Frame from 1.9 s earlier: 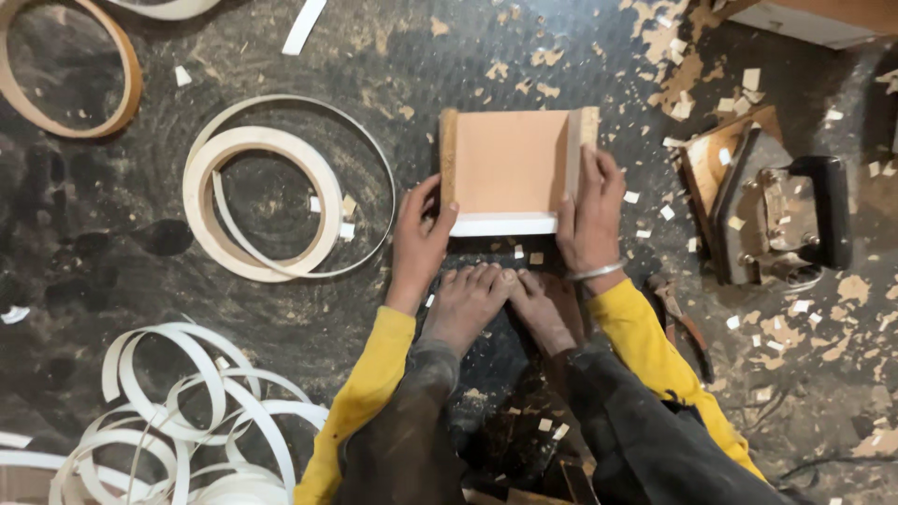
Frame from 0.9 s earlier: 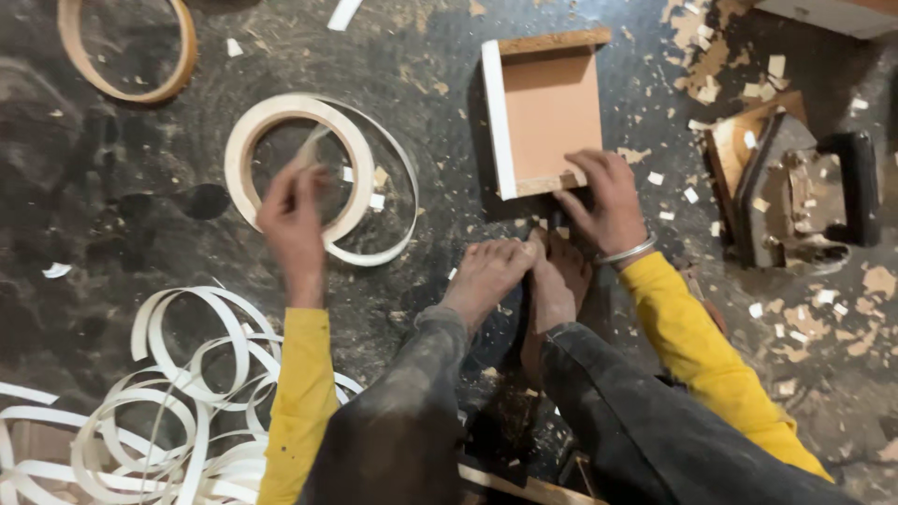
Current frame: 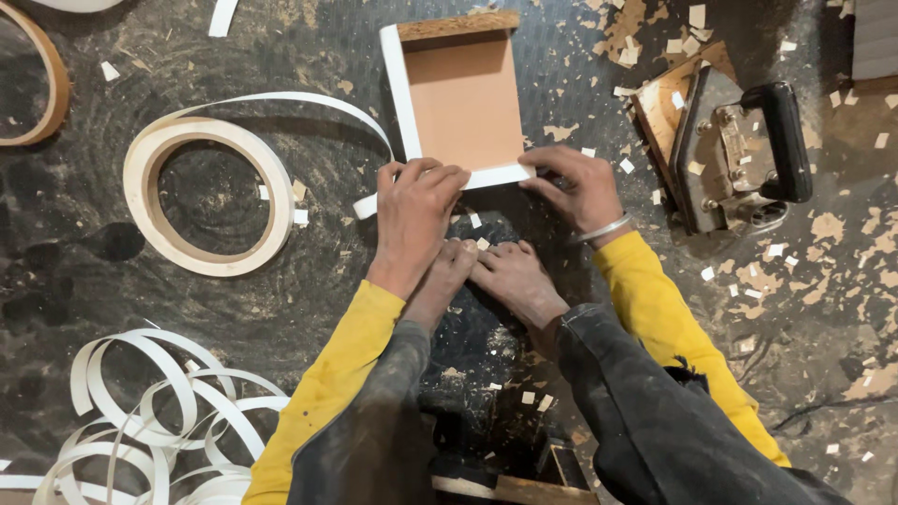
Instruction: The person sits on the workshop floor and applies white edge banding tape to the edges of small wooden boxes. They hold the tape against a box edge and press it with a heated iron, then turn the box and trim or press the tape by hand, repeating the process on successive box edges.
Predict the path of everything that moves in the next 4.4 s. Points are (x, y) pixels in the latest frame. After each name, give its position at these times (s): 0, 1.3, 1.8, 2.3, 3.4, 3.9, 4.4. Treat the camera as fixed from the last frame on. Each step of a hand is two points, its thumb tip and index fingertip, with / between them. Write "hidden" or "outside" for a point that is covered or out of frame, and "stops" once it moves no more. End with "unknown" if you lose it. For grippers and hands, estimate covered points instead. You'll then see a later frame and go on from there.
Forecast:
small wooden box with white edges: (456, 101) (464, 74) (462, 71) (464, 75) (468, 71) (464, 70) (460, 58)
metal iron with black handle: (738, 151) (738, 151) (738, 151) (738, 151) (675, 175) (553, 155) (496, 155)
left hand: (458, 191)/(463, 176) (471, 161)/(467, 156) (477, 164)/(466, 157) (469, 157)/(474, 150) (484, 166)/(477, 148) (478, 166)/(471, 145) (421, 173)/(416, 164)
right hand: (526, 183)/(527, 158) (519, 162)/(526, 139) (519, 162)/(526, 142) (522, 153)/(524, 131) (697, 138)/(684, 150) (543, 132)/(570, 125) (483, 135)/(518, 134)

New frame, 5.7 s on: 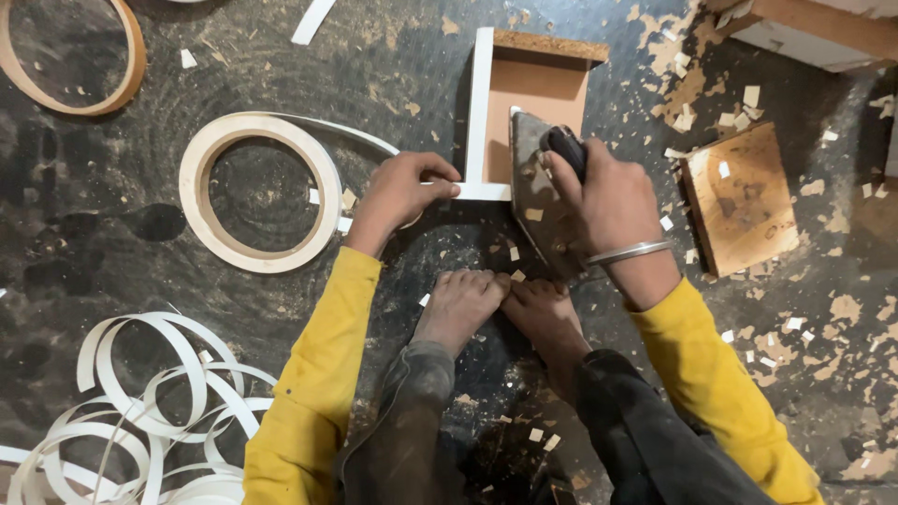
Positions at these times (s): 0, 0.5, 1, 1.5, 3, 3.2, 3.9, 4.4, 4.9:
small wooden box with white edges: (533, 101) (533, 101) (533, 101) (533, 101) (533, 101) (533, 101) (551, 121) (545, 115) (554, 124)
metal iron with black handle: (556, 189) (555, 189) (554, 189) (547, 192) (488, 194) (524, 191) (761, 216) (768, 225) (768, 225)
left hand: (452, 192)/(449, 178) (463, 186)/(455, 178) (462, 189)/(452, 178) (455, 188)/(453, 186) (477, 297)/(486, 280) (480, 297)/(493, 276) (520, 207)/(535, 191) (513, 138)/(480, 98) (516, 135)/(488, 117)
right hand: (546, 159)/(580, 162) (551, 156)/(584, 166) (548, 157)/(583, 166) (543, 160)/(578, 169) (430, 216)/(465, 198) (494, 208)/(524, 186) (514, 318)/(500, 296) (524, 173)/(544, 141) (550, 174)/(581, 139)

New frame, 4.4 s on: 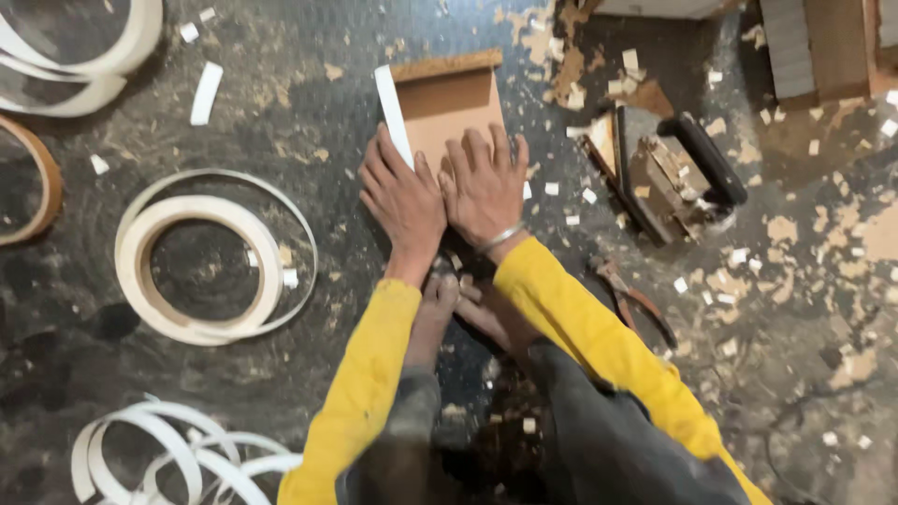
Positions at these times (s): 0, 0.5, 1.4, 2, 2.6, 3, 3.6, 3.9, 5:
small wooden box with white edges: (446, 123) (459, 129) (459, 124) (453, 131) (472, 167) (440, 159) (402, 150) stops
left hand: (424, 153)/(382, 124) (429, 148)/(401, 137) (413, 149)/(398, 144) (403, 153)/(393, 149) (417, 196)/(376, 159) (443, 269)/(442, 258) (445, 303)/(448, 284) (423, 249)/(416, 235) (445, 231)/(440, 209)
right hand: (447, 181)/(456, 147) (469, 176)/(488, 136) (450, 156)/(463, 126) (539, 126)/(528, 111) (528, 178)/(554, 149) (433, 175)/(446, 124) (449, 219)/(438, 200) (465, 245)/(457, 199) (477, 219)/(462, 200)

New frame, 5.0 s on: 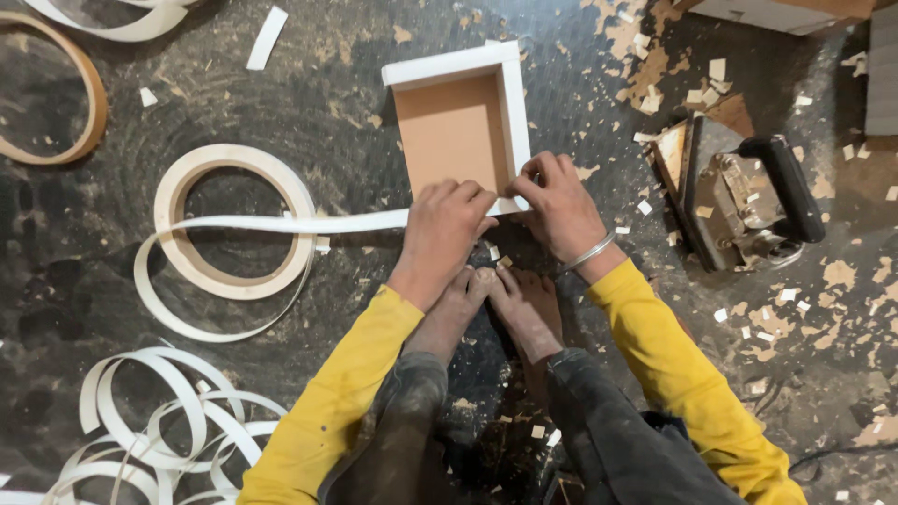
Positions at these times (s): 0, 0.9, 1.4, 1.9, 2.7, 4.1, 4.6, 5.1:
metal iron with black handle: (747, 194) (747, 194) (747, 194) (747, 194) (747, 194) (559, 219) (506, 210) (486, 196)
left hand: (491, 222)/(489, 198) (483, 221)/(480, 200) (481, 220)/(480, 198) (485, 220)/(483, 199) (484, 219)/(483, 202) (453, 216)/(448, 196) (437, 214)/(431, 196) (410, 214)/(405, 193)
right hand: (522, 214)/(511, 192) (510, 215)/(512, 195) (517, 212)/(513, 190) (519, 220)/(522, 196) (610, 213)/(643, 166) (534, 199)/(584, 189) (487, 188)/(534, 175) (464, 186)/(508, 170)

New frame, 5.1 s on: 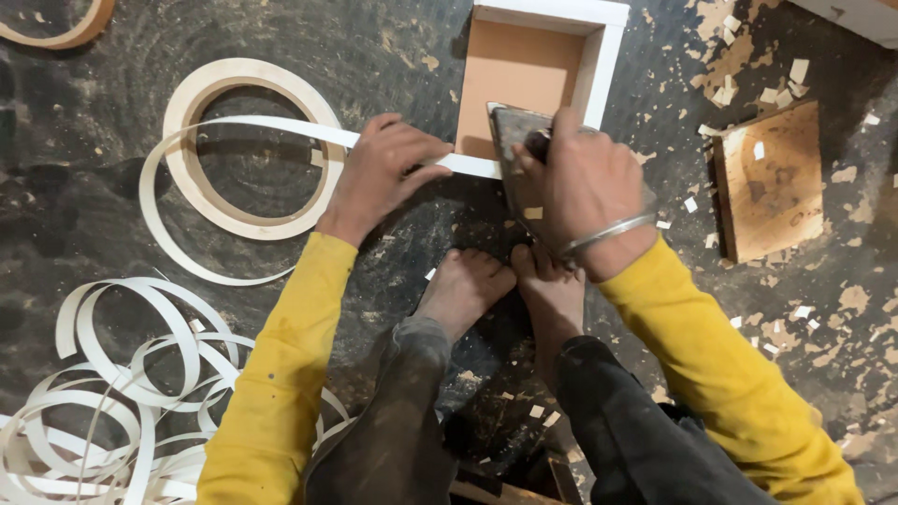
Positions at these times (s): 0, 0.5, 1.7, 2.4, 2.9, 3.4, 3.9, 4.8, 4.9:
metal iron with black handle: (544, 168) (515, 159) (542, 177) (534, 170) (484, 153) (524, 171) (520, 179) (605, 204) (638, 211)
left hand: (449, 175)/(447, 151) (441, 175)/(452, 151) (448, 165)/(439, 157) (423, 147)/(425, 155) (353, 170)/(355, 172) (366, 176)/(358, 179) (365, 180)/(358, 181) (432, 181)/(422, 146) (475, 193)/(475, 151)
right hand: (518, 154)/(568, 144) (475, 129)/(521, 120) (517, 152)/(567, 146) (498, 142)/(546, 136) (407, 117)/(450, 110) (452, 150)/(491, 142) (437, 174)/(470, 157) (551, 197)/(589, 183) (609, 198)/(640, 183)

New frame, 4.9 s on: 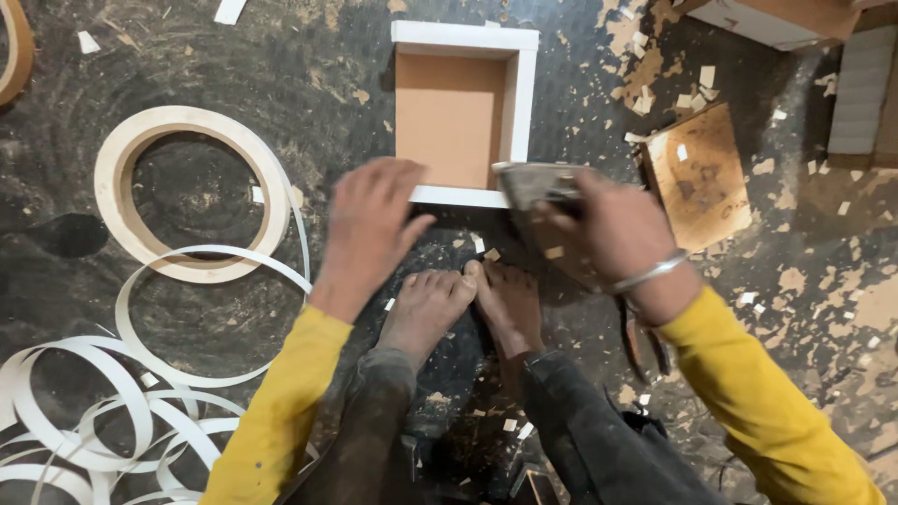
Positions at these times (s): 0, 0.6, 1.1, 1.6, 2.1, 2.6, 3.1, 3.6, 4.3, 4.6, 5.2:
small wooden box with white edges: (462, 112) (473, 146) (467, 133) (468, 143) (462, 140) (454, 136) (453, 139) (466, 140) hidden hidden hidden
metal iron with black handle: (572, 220) (746, 225) stops
left hand: (420, 216)/(414, 176) (464, 226)/(462, 190) (443, 168)/(430, 163) (432, 149)/(440, 170) (427, 152)/(432, 171) (481, 152)/(465, 141) (440, 150)/(438, 150) (388, 123)/(414, 130) (310, 191)/(323, 183) (308, 245)/(275, 222) (245, 273)/(256, 249)
right hand: (548, 209)/(576, 191) (490, 251)/(509, 213) (482, 167)/(514, 122) (514, 162)/(550, 114) (531, 147)/(540, 110) (517, 151)/(531, 123) (501, 148)/(529, 105) (502, 148)/(526, 139) outside (733, 218)/(801, 181) (485, 272)/(480, 248)

